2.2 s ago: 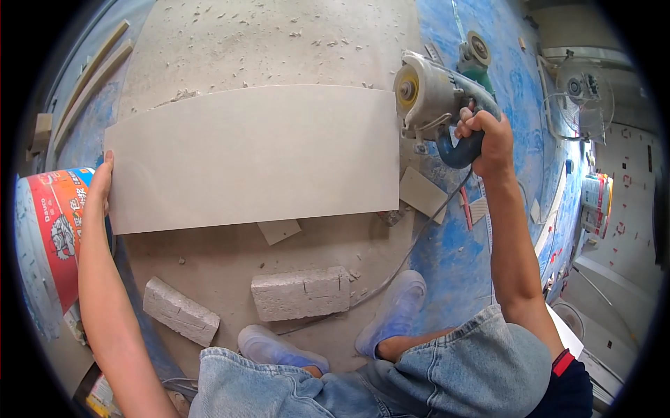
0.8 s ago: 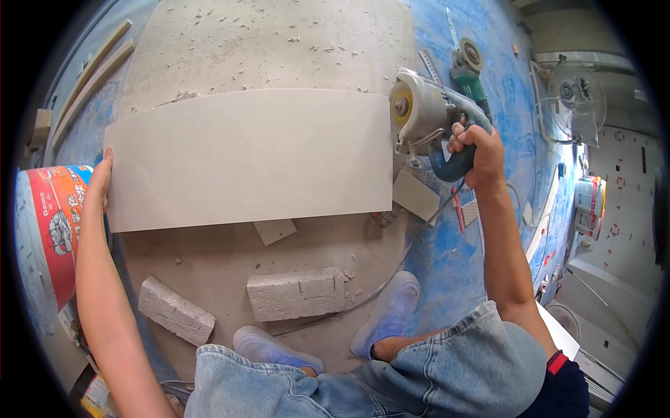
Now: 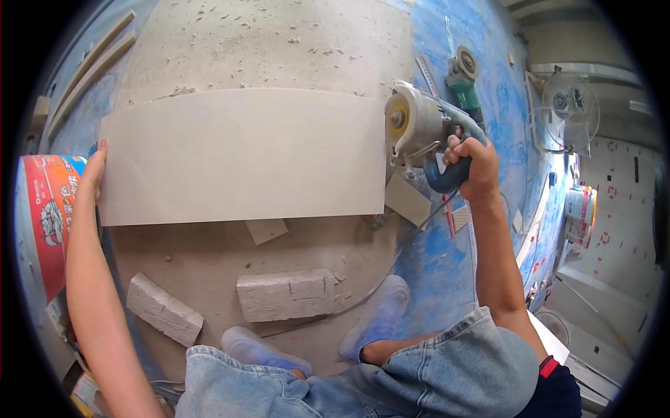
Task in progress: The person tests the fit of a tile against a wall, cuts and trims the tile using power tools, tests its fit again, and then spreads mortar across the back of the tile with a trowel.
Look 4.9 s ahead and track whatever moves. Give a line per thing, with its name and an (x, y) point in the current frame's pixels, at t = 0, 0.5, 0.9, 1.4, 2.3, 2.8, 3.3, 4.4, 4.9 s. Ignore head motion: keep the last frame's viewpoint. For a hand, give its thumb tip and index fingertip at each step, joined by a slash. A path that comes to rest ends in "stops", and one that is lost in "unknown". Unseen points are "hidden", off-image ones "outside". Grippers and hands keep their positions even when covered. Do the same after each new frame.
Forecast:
handheld circular tile saw: (426, 130) (426, 133) (426, 139) (426, 143) (425, 152) (426, 158) (426, 163) (424, 175) (422, 178)
right hand: (462, 146)/(458, 136) (462, 151)/(460, 141) (462, 155)/(460, 145) (462, 162)/(460, 150) (461, 171)/(460, 159) (463, 177)/(460, 164) (461, 181)/(461, 169) (461, 192)/(459, 179) (461, 198)/(458, 184)

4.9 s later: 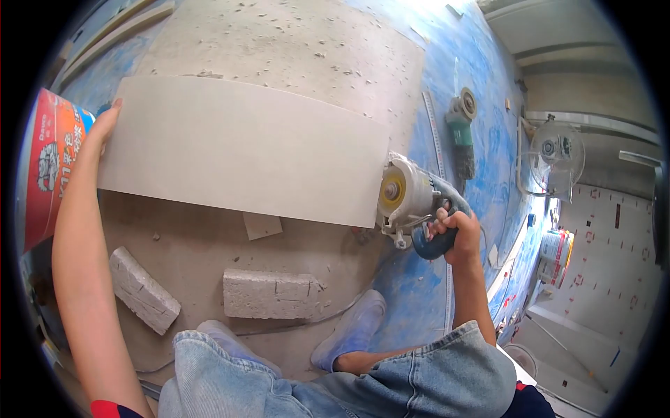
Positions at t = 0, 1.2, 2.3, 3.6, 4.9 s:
handheld circular tile saw: (417, 199) (416, 210) (414, 218) (413, 223) (461, 299)
right hand: (449, 219)/(448, 207) (448, 231)/(447, 219) (448, 239)/(445, 227) (445, 244)/(442, 233) (484, 302)/(476, 302)

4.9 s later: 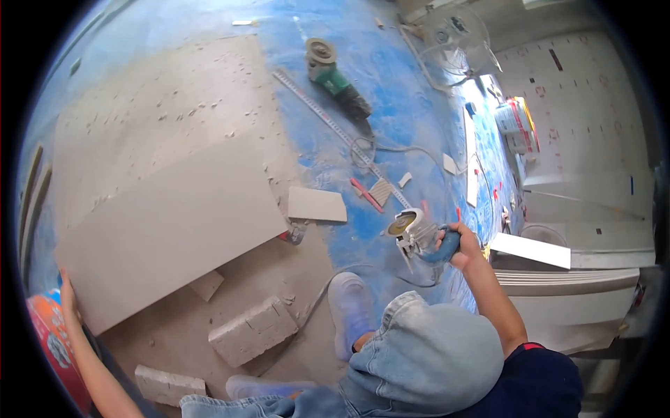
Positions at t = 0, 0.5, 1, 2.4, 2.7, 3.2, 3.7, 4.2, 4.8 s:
handheld circular tile saw: (421, 237) (427, 251) (424, 259) stops
green angle grinder: (335, 82) (335, 82) (335, 82) (358, 86) (321, 110) (338, 128) (365, 98) (381, 126) (380, 136)
left hand: (62, 269)/(74, 274) (63, 267)/(75, 272) (59, 267)/(71, 272) (341, 172)/(308, 129) (379, 150)/(346, 114) (373, 121)/(345, 86) (375, 188)/(349, 143) (356, 206)/(371, 146) (296, 193)/(292, 215)
right hand: (451, 223)/(443, 227) (457, 247)/(448, 250) (442, 284)/(436, 289) (342, 109)/(352, 88) (330, 151)/(350, 129) (387, 159)/(335, 160) (392, 125)/(373, 90) (390, 115)/(373, 113) (385, 125)/(370, 120)

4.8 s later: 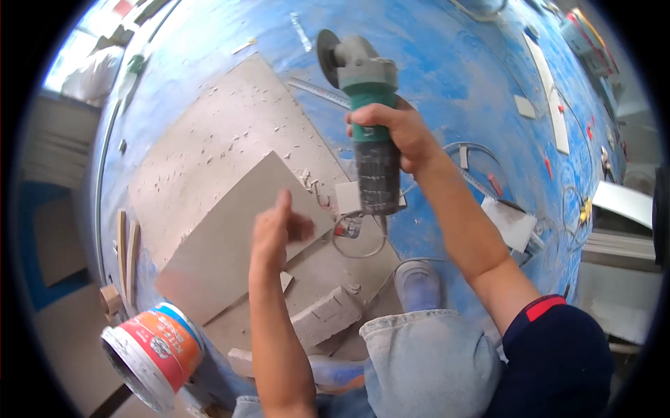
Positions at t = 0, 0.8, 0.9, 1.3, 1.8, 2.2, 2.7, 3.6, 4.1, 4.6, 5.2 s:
large beige rectangular tile: (241, 238) (242, 242) (237, 236) (201, 229) (194, 243) (195, 246) stops
green angle grinder: (372, 123) (359, 116) (359, 128) (345, 152) (335, 173) (304, 120) (274, 91) (300, 132) (307, 143) (324, 166) (309, 155)
left hand: (308, 208)/(313, 227) (279, 234)/(293, 226) (272, 231)/(285, 222) (224, 242)/(230, 227) (216, 258)/(221, 240) (215, 263)/(222, 246) (215, 264)/(221, 246) (213, 266)/(221, 246) (212, 268)/(218, 247) stops
right hand: (359, 116)/(352, 111) (352, 138)/(339, 118) (356, 148)/(341, 127) (359, 185)/(333, 153) (353, 200)/(309, 171) (306, 154)/(270, 126) (277, 119)/(256, 99) (306, 162)/(267, 138) (319, 177)/(271, 156) (335, 204)/(292, 174) (317, 191)/(270, 168)

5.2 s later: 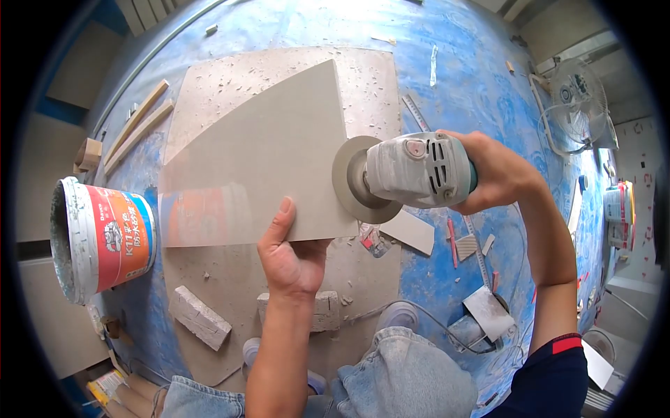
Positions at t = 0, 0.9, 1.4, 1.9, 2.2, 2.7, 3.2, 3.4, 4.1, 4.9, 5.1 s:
green angle grinder: (431, 172) (424, 138) (431, 183) (425, 135) (422, 115) (420, 96) (423, 136) (425, 170) (432, 188) (438, 125) (472, 153)
left hand: (284, 202)/(300, 188) (283, 209)/(299, 196) (285, 207)/(301, 194) (283, 209)/(298, 196) (282, 209)/(298, 195) (280, 212)/(296, 198) (285, 210)/(302, 196) (286, 207)/(302, 195) (284, 207)/(301, 194) (316, 206)/(323, 196) (332, 201)/(335, 197)
right hand: (458, 206)/(428, 162) (451, 174)/(422, 133) (459, 212)/(428, 172) (449, 172)/(423, 132) (441, 152)/(419, 113) (434, 129)/(418, 99) (445, 172)/(420, 133) (450, 202)/(421, 162) (456, 217)/(429, 179) (440, 147)/(432, 127) (473, 155)/(458, 151)

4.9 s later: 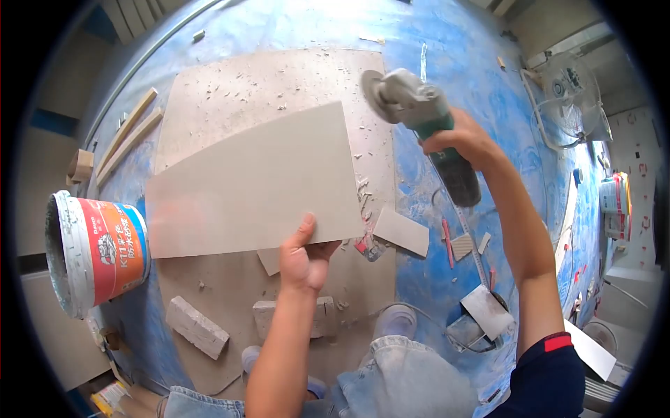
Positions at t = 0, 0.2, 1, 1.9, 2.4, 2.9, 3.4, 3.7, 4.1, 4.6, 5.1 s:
large beige rectangular tile: (256, 188) (257, 188) (260, 186) (260, 186) (260, 186) (289, 182) (325, 157) (335, 137) (260, 188) hidden hidden
green angle grinder: (429, 125) (464, 153) (454, 185) (452, 186) (472, 161) stops
left hand: (306, 214)/(313, 203) (323, 207)/(326, 202) (446, 261)/(429, 230) (457, 251)/(439, 230) (246, 213)/(240, 187) (236, 154)/(228, 141) (247, 117)/(250, 121) (255, 85)/(259, 102) (213, 116)/(181, 139) unknown
right hand: (431, 149)/(423, 128) (466, 155)/(450, 151) (471, 181)/(447, 173) (452, 189)/(447, 189) (472, 155)/(477, 158) (482, 184)/(497, 179) (529, 395)/(512, 361) (523, 415)/(521, 380) outside unknown

